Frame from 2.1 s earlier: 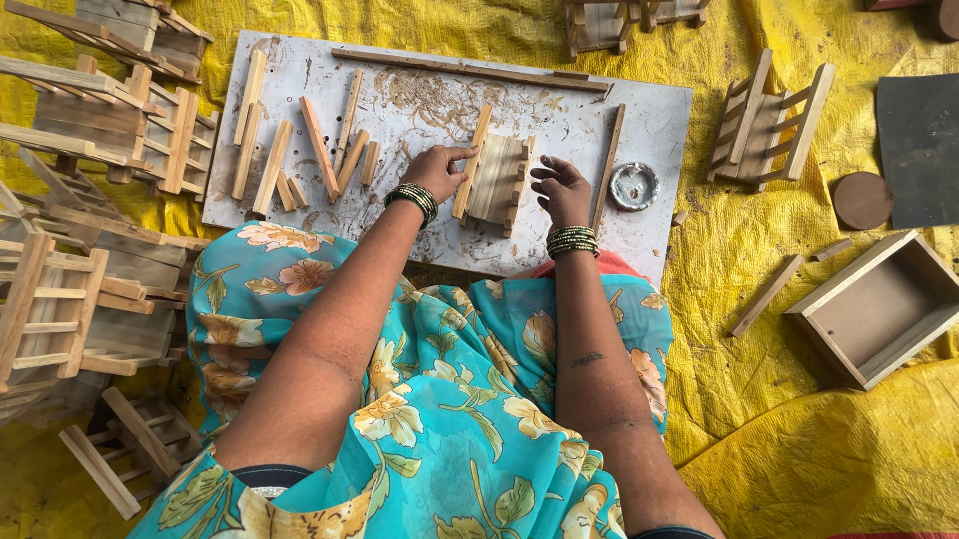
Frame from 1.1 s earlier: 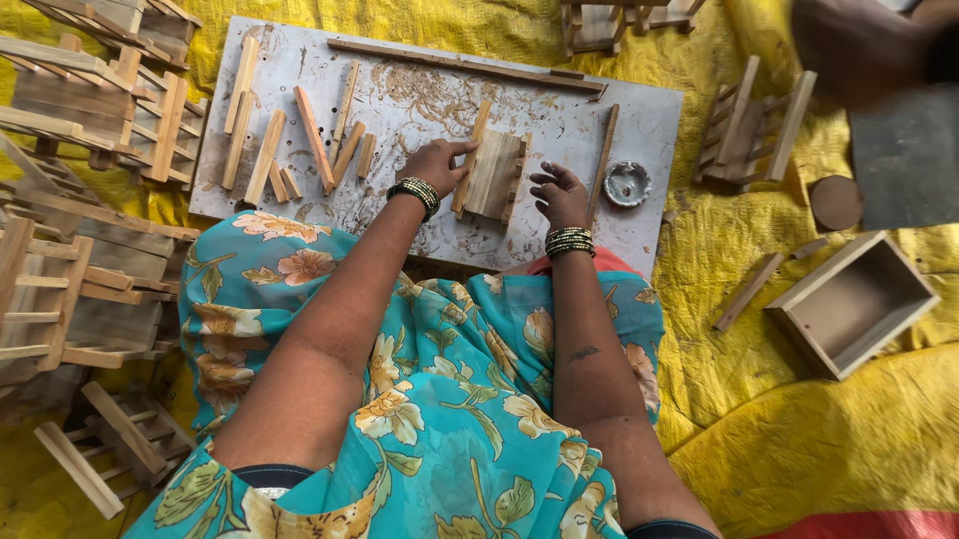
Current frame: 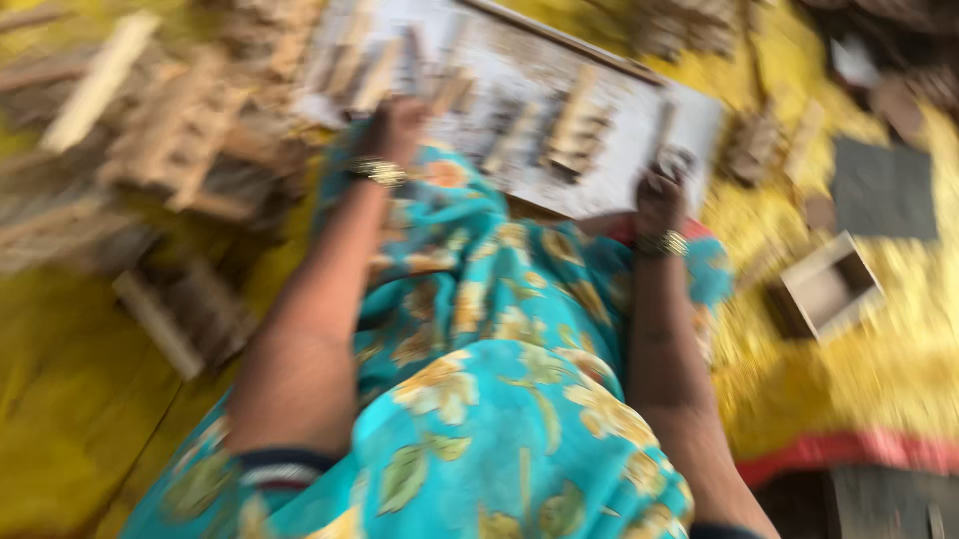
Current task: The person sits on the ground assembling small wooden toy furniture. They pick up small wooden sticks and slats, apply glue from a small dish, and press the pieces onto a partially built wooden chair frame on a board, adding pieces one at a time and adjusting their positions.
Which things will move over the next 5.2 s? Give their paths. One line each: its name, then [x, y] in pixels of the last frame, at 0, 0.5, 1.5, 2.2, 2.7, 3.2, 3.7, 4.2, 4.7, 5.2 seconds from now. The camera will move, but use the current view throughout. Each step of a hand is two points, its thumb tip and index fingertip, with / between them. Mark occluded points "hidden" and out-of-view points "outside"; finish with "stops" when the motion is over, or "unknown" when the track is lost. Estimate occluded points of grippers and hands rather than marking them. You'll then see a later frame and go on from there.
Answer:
small round metal glue dish: [676, 163] [676, 163] [676, 163] [676, 163] [676, 163] [676, 163] [679, 163] [685, 177] [528, 102] hidden
left hand: [430, 105]/[439, 99] [452, 83]/[460, 75] [455, 94]/[449, 98] [456, 101]/[449, 106] [445, 112]/[439, 115] [441, 124]/[434, 129] [435, 128]/[429, 132] [437, 130]/[431, 133] [449, 144]/[440, 146] [457, 150]/[449, 152]
right hand: [664, 156]/[685, 129] [685, 146]/[697, 125] [670, 158]/[684, 137] [665, 162]/[676, 138] [662, 172]/[674, 150] [738, 203]/[737, 188] [651, 193]/[712, 138] [661, 205]/[713, 161] [533, 150]/[540, 91] outside

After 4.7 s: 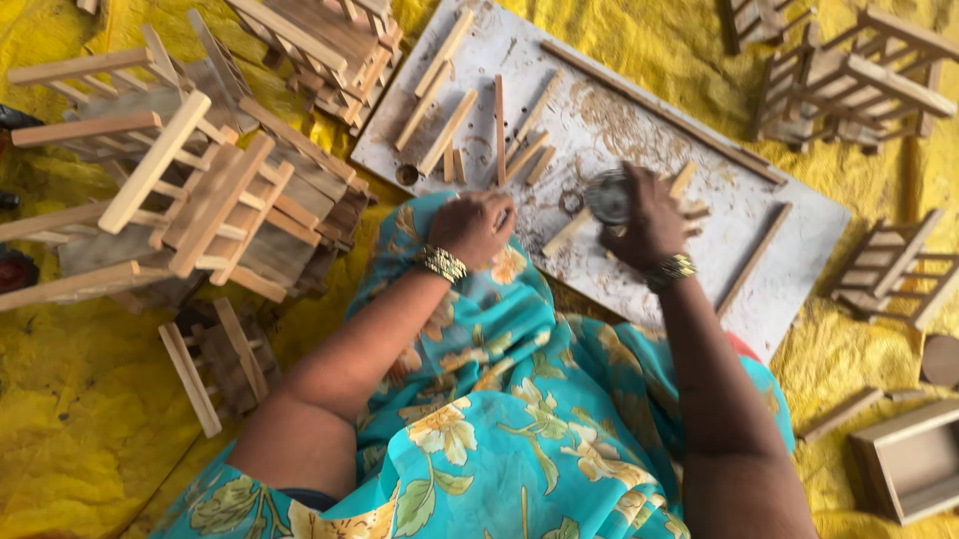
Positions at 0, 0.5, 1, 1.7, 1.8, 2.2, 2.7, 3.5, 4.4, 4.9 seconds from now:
left hand: [513, 215]/[504, 213] [520, 226]/[512, 225] [523, 214]/[515, 214] [503, 196]/[494, 196] [496, 194]/[488, 196] [487, 179]/[486, 179] [489, 175]/[488, 177] [493, 173]/[486, 175] stops
right hand: [606, 224]/[628, 165] [663, 1]/outside [704, 88]/[774, 21] [745, 277]/[750, 262] [746, 275]/[752, 259] [745, 275]/[753, 259] [733, 274]/[742, 258] [723, 266]/[732, 249] stops

